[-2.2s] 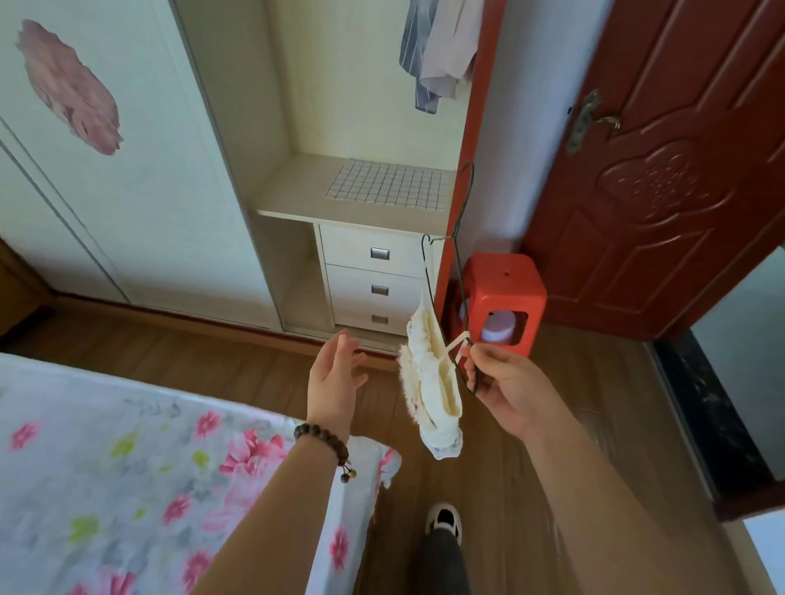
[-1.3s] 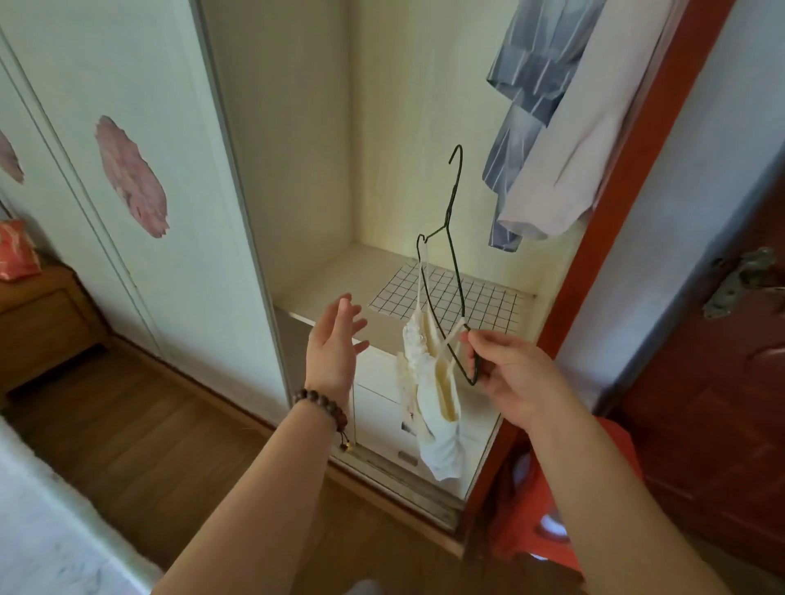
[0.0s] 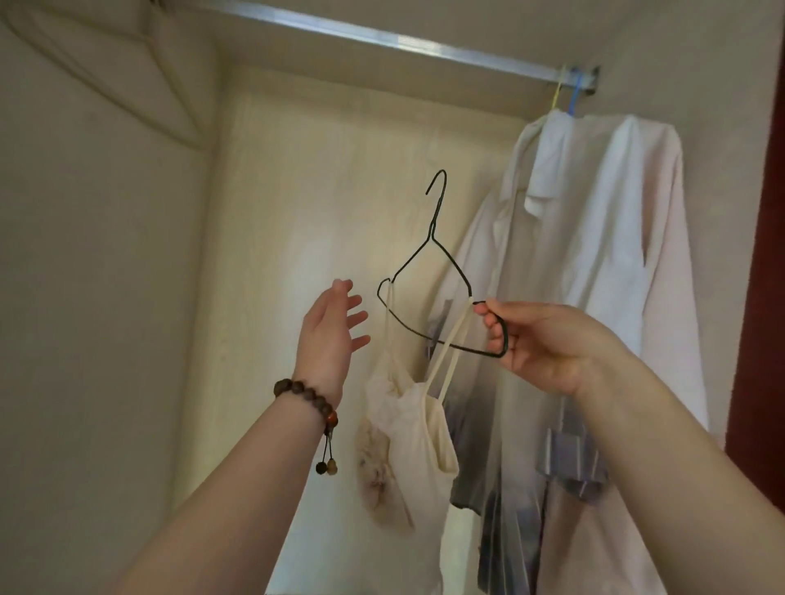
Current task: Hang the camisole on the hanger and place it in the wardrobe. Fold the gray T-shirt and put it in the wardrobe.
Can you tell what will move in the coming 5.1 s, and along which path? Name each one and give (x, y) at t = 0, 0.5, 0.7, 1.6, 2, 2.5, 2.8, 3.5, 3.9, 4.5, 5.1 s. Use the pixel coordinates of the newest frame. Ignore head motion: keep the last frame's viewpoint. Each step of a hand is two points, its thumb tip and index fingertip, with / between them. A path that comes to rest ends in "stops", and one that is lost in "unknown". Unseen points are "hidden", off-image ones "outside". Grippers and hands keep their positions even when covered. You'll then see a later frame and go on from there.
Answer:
black wire hanger: (435, 276) (476, 159) (484, 125) (499, 144) (504, 145) (536, 150) (536, 149) (525, 154) (525, 154) hidden hidden
cream camisole: (410, 460) (447, 322) (441, 296) (468, 277) (468, 276) (489, 286) (495, 286) (481, 306) (481, 306) (481, 306) hidden
left hand: (337, 281)/(355, 282) (388, 148)/(404, 157) (392, 113)/(405, 126) (406, 118)/(418, 128) (426, 135)/(441, 145) (437, 158)/(453, 168) (440, 156)/(456, 166) (429, 162)/(444, 166) (417, 312)/(431, 308) (422, 563)/(435, 553) outside
right hand: (480, 305)/(473, 311) (517, 160)/(510, 162) (520, 123)/(514, 122) (531, 136)/(526, 135) (557, 132)/(574, 129) (594, 140)/(611, 132) (594, 119)/(617, 112) (520, 134)/(512, 164) (464, 324)/(445, 331) outside outside

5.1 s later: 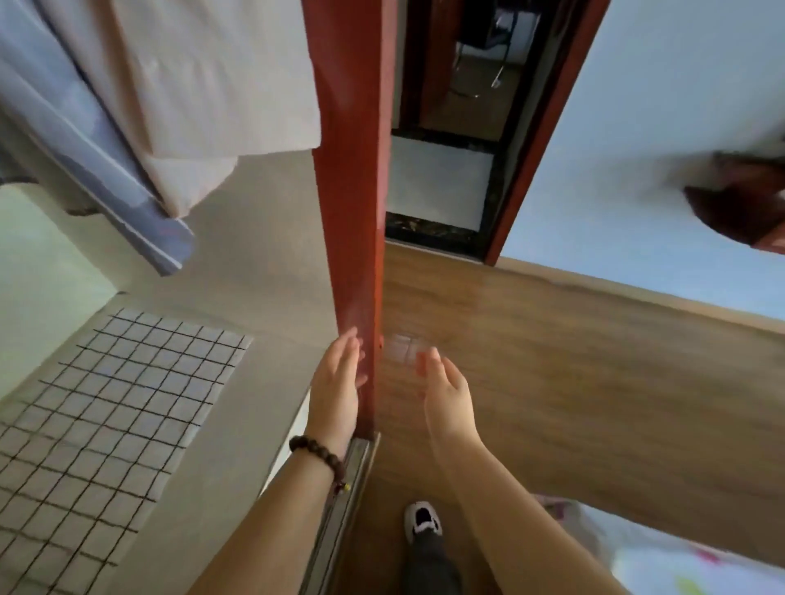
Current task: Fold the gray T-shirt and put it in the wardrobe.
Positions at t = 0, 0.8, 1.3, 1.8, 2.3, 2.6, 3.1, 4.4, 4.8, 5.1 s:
left hand: (351, 334)/(359, 324) (690, 316)/(681, 319) outside outside outside outside outside outside unknown
right hand: (429, 349)/(407, 357) outside/(770, 392) outside outside outside outside outside outside unknown

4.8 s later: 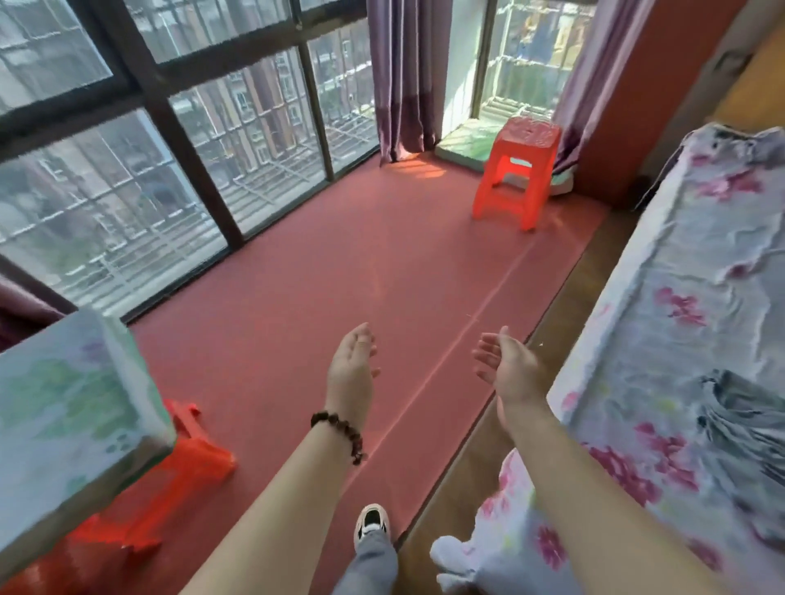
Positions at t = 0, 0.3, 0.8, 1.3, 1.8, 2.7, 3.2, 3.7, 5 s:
gray T-shirt: (746, 448) (746, 448) (746, 448) (746, 448) (746, 448) (768, 459) (775, 450) outside outside
left hand: (362, 331)/(370, 324) (407, 255)/(415, 257) (563, 233)/(569, 237) (781, 231)/(782, 245) outside (736, 384)/(746, 390) (758, 378)/(749, 376) outside outside
right hand: (501, 329)/(481, 338) (541, 295)/(518, 298) (669, 313)/(644, 306) outside outside outside outside outside outside

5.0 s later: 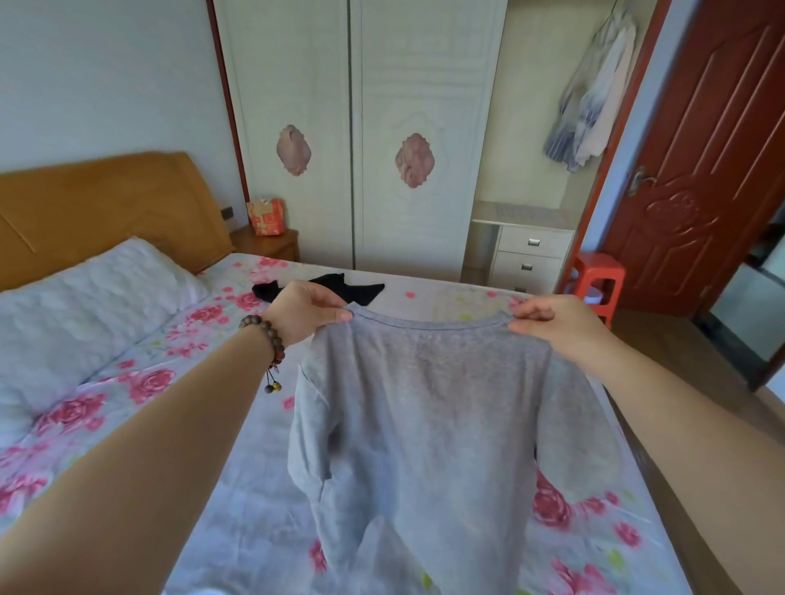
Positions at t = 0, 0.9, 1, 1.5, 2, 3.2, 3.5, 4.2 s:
gray T-shirt: (442, 442) (409, 362) (406, 392) (387, 540) outside outside outside outside
left hand: (350, 313)/(346, 311) (355, 317)/(353, 311) (352, 358)/(350, 354) outside outside outside outside outside
right hand: (507, 326)/(509, 317) (475, 323)/(476, 313) (468, 361)/(468, 352) outside outside outside outside outside

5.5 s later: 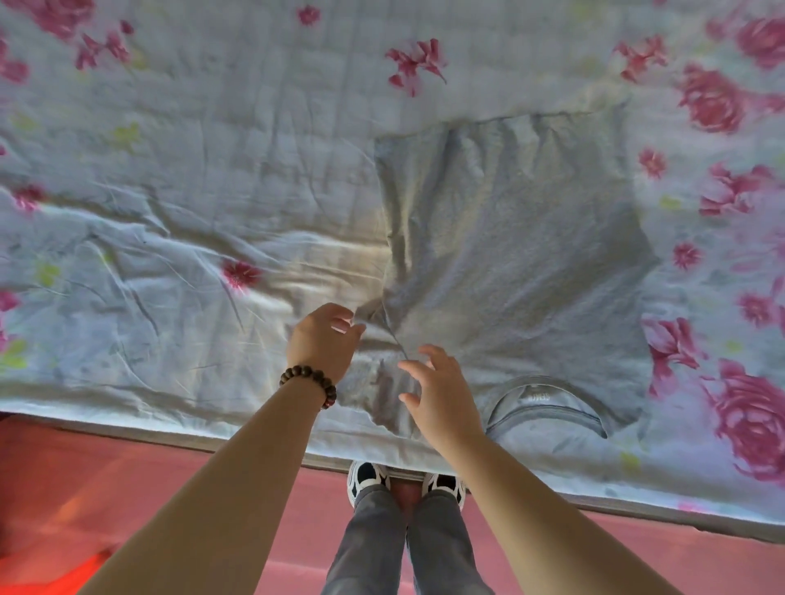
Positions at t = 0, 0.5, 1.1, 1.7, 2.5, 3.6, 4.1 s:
gray T-shirt: (515, 270) (502, 269) (502, 269) (514, 269) (553, 276) (568, 276) (559, 276)
left hand: (361, 321)/(354, 316) (515, 342)/(509, 331) (704, 362)/(689, 347) (663, 342)/(640, 319) (691, 339)/(702, 339) (742, 341)/(722, 321) (739, 358)/(742, 353)
right hand: (402, 388)/(399, 356) (585, 385)/(580, 350) (730, 350)/(715, 339) (637, 310)/(636, 313) (715, 302)/(713, 305) (739, 318)/(735, 307) (694, 300)/(685, 294)

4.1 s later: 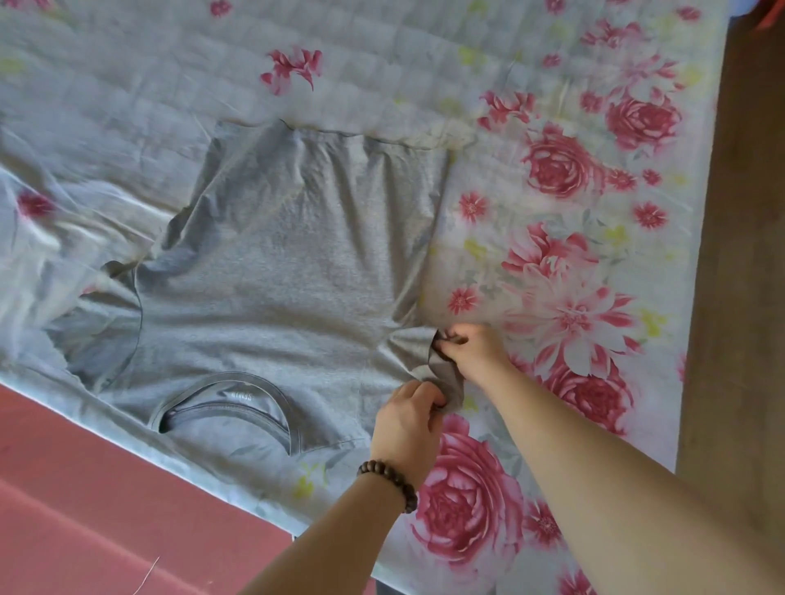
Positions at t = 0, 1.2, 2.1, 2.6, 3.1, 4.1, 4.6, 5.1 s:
gray T-shirt: (294, 280) (304, 280) (325, 285) (325, 285) (325, 285) (325, 285) (325, 285) (332, 273)
left hand: (435, 408)/(438, 404) (308, 449)/(317, 432) (344, 396)/(337, 359) (323, 401)/(296, 386) (268, 325)/(252, 290) (281, 163)/(280, 138) (230, 129)/(220, 110) (222, 124)/(217, 131)
right hand: (436, 343)/(440, 337) (449, 377)/(454, 387) (355, 390)/(354, 356) (367, 387)/(396, 354) (305, 336)/(320, 326) (318, 175)/(329, 157) (304, 140)/(319, 136) (240, 121)/(249, 117)

